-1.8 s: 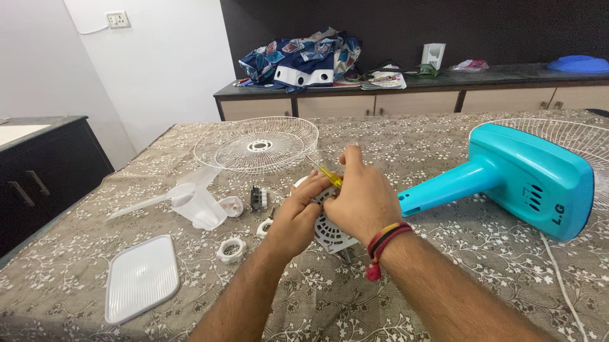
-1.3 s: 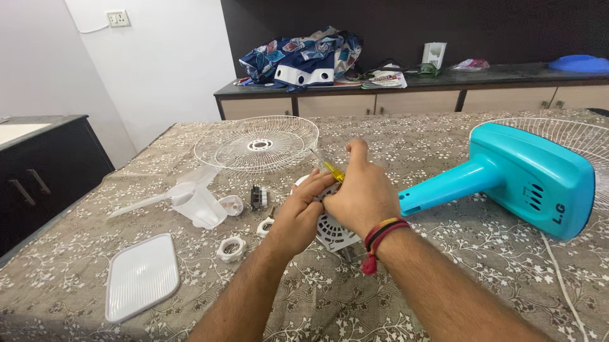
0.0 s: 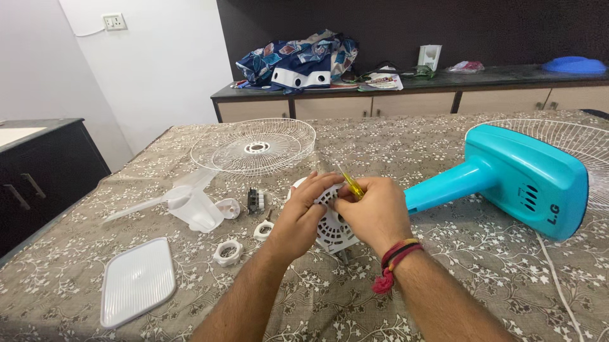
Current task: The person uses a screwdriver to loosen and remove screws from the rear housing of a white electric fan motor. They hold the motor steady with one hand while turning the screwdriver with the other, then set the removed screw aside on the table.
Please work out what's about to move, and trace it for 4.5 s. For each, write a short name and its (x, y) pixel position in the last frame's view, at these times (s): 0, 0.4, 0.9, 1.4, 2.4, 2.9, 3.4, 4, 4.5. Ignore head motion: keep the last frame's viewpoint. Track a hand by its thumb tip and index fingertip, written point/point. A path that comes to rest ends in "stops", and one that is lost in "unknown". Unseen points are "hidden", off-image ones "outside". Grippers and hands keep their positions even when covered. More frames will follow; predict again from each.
yellow-handled screwdriver: (352, 184) (347, 178) (335, 177) (331, 181) (398, 221) (393, 232) (396, 195) (356, 212) (342, 203)
left hand: (321, 205)/(341, 179) (317, 208)/(339, 179) (319, 208)/(334, 179) (317, 212)/(341, 181) (326, 211)/(344, 181) (316, 219)/(342, 179) (315, 215)/(334, 178) (324, 202)/(332, 178) (317, 199)/(330, 178)
right hand: (338, 202)/(343, 199) (338, 200)/(352, 181) (335, 198)/(357, 153) (334, 201)/(357, 140) (397, 239)/(402, 236) (401, 245)/(401, 239) (376, 213)/(376, 206) (351, 221)/(350, 205) (335, 216)/(340, 196)

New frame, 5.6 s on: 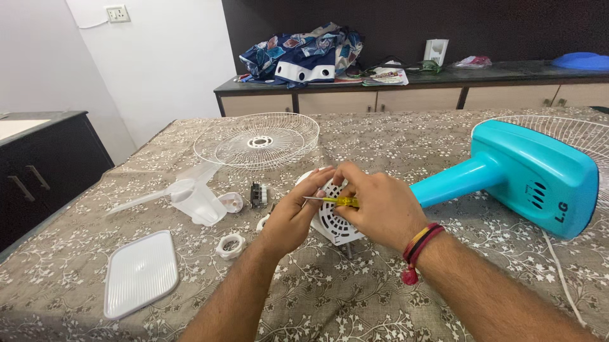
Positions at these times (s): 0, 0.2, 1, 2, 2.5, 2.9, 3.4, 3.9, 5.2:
yellow-handled screwdriver: (336, 200) (335, 202) (348, 192) (369, 219) (361, 221) (349, 211) (344, 209) (343, 204) hidden
left hand: (321, 192)/(335, 173) (323, 193)/(334, 174) (333, 210)/(337, 173) (337, 214)/(341, 172) (338, 214)/(342, 173) (336, 212)/(341, 172) (335, 209)/(342, 171) (336, 206)/(341, 166) (345, 209)/(343, 170)
right hand: (336, 209)/(340, 182) (336, 211)/(339, 186) (338, 213)/(346, 184) (368, 230)/(372, 218) (361, 237)/(372, 213) (362, 222)/(374, 219) (358, 215)/(372, 210) (370, 210)/(371, 196) (369, 232)/(357, 218)

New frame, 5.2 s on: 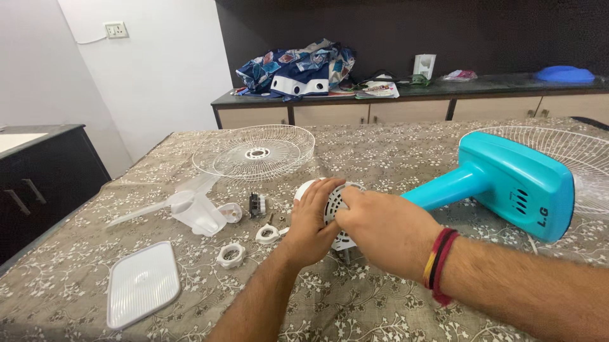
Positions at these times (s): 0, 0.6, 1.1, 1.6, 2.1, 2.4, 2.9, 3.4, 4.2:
left hand: (343, 218)/(341, 181) (336, 218)/(341, 180) (342, 227)/(343, 182) (343, 228)/(344, 180) (344, 238)/(342, 182) (346, 236)/(343, 182) stops
right hand: (366, 239)/(355, 226) (368, 231)/(360, 223) (364, 226)/(359, 217) (364, 230)/(360, 212) (354, 213)/(370, 217) (370, 225)/(360, 212) (350, 217)/(360, 215) (379, 219)/(375, 210) (357, 227)/(355, 217)

